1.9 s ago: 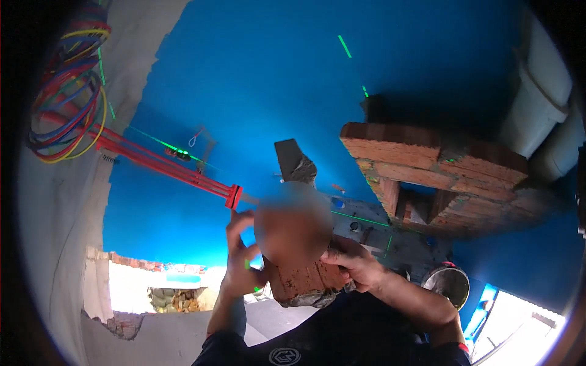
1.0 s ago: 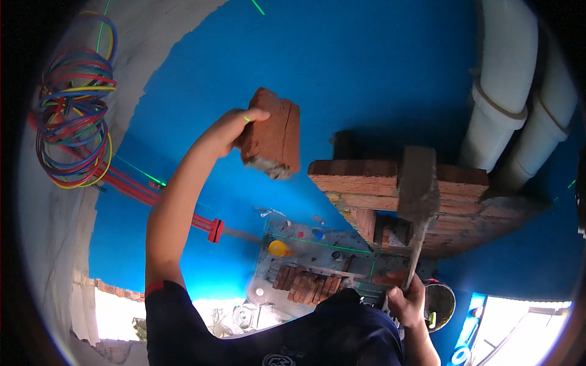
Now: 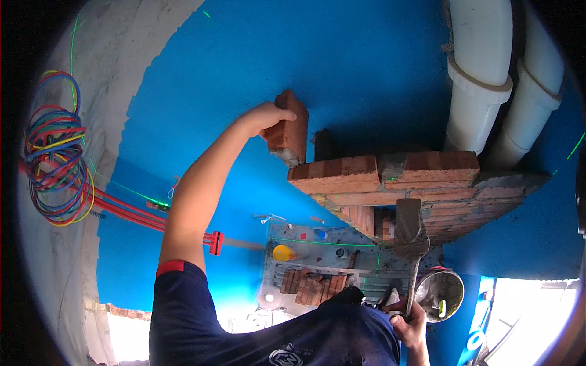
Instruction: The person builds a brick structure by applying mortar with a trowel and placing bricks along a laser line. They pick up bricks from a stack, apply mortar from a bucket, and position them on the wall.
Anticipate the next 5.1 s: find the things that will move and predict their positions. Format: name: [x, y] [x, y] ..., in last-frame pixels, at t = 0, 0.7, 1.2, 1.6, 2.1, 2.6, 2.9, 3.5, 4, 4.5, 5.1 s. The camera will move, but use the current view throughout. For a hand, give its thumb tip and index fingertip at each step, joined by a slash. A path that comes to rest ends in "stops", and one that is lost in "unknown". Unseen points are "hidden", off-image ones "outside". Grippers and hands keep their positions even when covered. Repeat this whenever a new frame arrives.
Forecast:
steel brick trowel: [415, 258] [419, 258] [416, 258] [414, 258] [434, 268] [460, 253] [459, 169] [391, 105] [374, 99] [367, 99] [363, 98]
red clay brick: [288, 128] [300, 135] [305, 139] [305, 142] [305, 137] [314, 133] [320, 131] stops
left hand: [296, 115]/[284, 117] [309, 124]/[298, 127] [315, 133]/[306, 134] [317, 135]/[312, 139] [319, 121]/[314, 126] [301, 119]/[286, 119] [372, 209]/[362, 192] [345, 121]/[330, 114] stops
right hand: [393, 319]/[393, 309] [395, 315]/[395, 306] [395, 310]/[394, 302] [395, 310]/[394, 304] [405, 324]/[408, 322] [432, 320]/[433, 324] [472, 242]/[462, 253] [430, 139]/[435, 137] [413, 117]/[402, 99] [400, 113]/[394, 100] [400, 113]/[393, 101]

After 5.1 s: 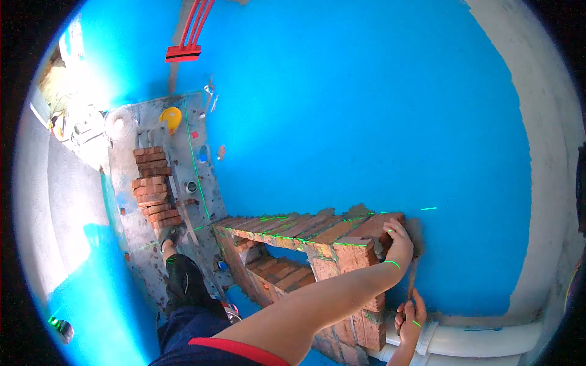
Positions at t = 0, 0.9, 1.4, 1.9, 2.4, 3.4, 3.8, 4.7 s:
steel brick trowel: [414, 267] [415, 286] [399, 307] [390, 310] [393, 296] [356, 312] [354, 295] [354, 300]
red clay brick: [380, 228] [382, 243] [380, 247] [374, 247] [375, 239] [379, 234] stops
left hand: [391, 247]/[395, 228] [399, 250]/[390, 232] [388, 247]/[390, 231] [385, 248]/[387, 237] [391, 243]/[388, 236] [395, 238]/[383, 227] stops
right hand: [410, 302]/[413, 291] [409, 322]/[416, 307] [390, 343]/[399, 328] [371, 359]/[378, 347] [370, 350]/[381, 333] outside/[340, 357] [328, 350]/[340, 339] [324, 359]/[335, 347]

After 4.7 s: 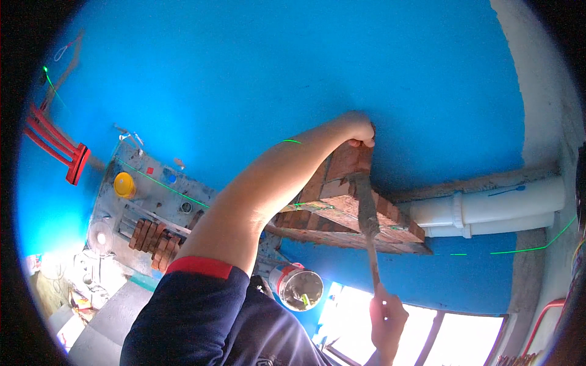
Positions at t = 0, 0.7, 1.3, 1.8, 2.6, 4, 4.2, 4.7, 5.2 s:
steel brick trowel: [370, 238] [331, 226] [308, 217] [315, 183] [325, 177] [296, 209] [303, 225] [288, 277] [281, 281]
left hand: [373, 146]/[356, 143] [203, 251]/[201, 252] [194, 258]/[193, 264] [186, 263]/[185, 267] [184, 262]/[184, 268] [179, 256]/[179, 258] [181, 254]/[181, 257] [195, 290]/[195, 293] [181, 289]/[175, 288]
right hand: [375, 302]/[377, 288] [328, 291]/[321, 286] [310, 245]/[302, 243] [313, 202]/[315, 215] [311, 195]/[313, 199] [275, 256]/[276, 261] [287, 267]/[293, 268] [291, 294]/[294, 290] [288, 296]/[294, 299]

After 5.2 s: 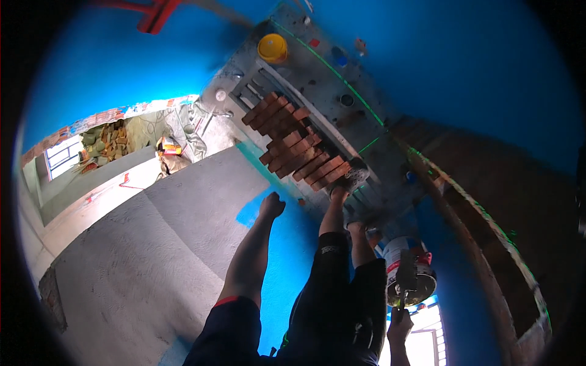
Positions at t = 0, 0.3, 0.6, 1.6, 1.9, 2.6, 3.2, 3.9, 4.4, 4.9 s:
steel brick trowel: [405, 285] [399, 280] [396, 268] hidden hidden [396, 288] [393, 266] [382, 313] [388, 333] [383, 341]
red clay brick: [280, 147] [280, 147] [285, 132] [346, 239] [406, 335] [360, 212] [363, 208] [418, 285] [424, 326] [428, 342]
left hand: [283, 203]/[277, 197] [288, 162]/[271, 148] [283, 141]/[265, 125] [324, 207]/[358, 204] [410, 302]/[423, 294] [356, 227]/[373, 175] [357, 229]/[370, 181] [436, 279]/[425, 270] [437, 316]/[430, 317] [441, 332]/[435, 334]
right hand: [394, 309]/[397, 315] [385, 298]/[387, 304] [380, 294]/[381, 299] [376, 315]/[374, 313] [349, 330]/[351, 332] [385, 298]/[373, 300] [385, 274]/[376, 273] [360, 321]/[353, 318] [363, 339]/[366, 337] [350, 346]/[356, 348]

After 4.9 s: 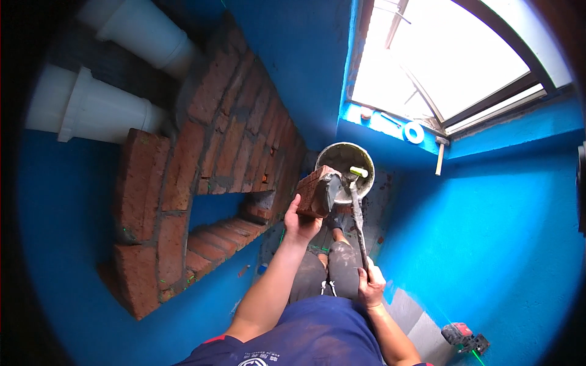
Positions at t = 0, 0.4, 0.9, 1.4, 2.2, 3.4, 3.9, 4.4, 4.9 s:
steel brick trowel: [358, 224] [341, 221] [360, 211] [333, 232] [368, 209] [364, 199] [372, 195] [379, 211] [374, 201]
red clay brick: [318, 192] [321, 194] [304, 186] [305, 195] [295, 213] [221, 153] [182, 51] [180, 72] [180, 80]
left hand: [298, 195]/[310, 187] [301, 193]/[314, 185] [286, 187]/[299, 179] [291, 198]/[304, 192] [277, 209]/[290, 205] [223, 159]/[218, 122] [189, 45]/[186, 30] [184, 70]/[184, 47] [184, 82]/[184, 56]
right hand: [362, 269]/[367, 258] [342, 252]/[347, 240] [378, 263]/[381, 247] [373, 273]/[375, 258] [382, 254]/[375, 253] [369, 220]/[371, 229] [375, 220]/[376, 230] [378, 232]/[378, 244] [375, 224]/[376, 236]

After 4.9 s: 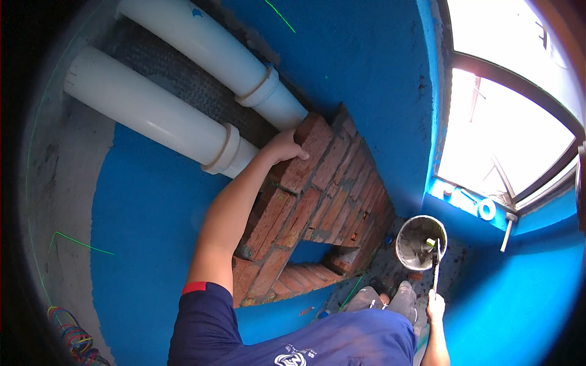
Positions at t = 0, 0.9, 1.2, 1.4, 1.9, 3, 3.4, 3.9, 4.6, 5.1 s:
steel brick trowel: [437, 270] [398, 244] [395, 244] [394, 244] [383, 238] [370, 219] [373, 222] [374, 224] [379, 229] [384, 231]
left hand: [308, 158]/[307, 134] [305, 158]/[298, 137] [308, 158]/[302, 137] [308, 160]/[301, 139] [308, 161]/[302, 136] [300, 145]/[292, 138] [301, 157]/[295, 146] [301, 158]/[296, 146] [299, 133]/[285, 120] [304, 158]/[290, 144]
right hand: [433, 290]/[431, 300] [400, 272]/[401, 284] [396, 272]/[397, 283] [395, 273]/[395, 284] [385, 267]/[387, 278] [373, 250]/[372, 260] [375, 253]/[373, 264] [374, 256]/[373, 267] [381, 259]/[380, 273] [385, 261]/[386, 275]

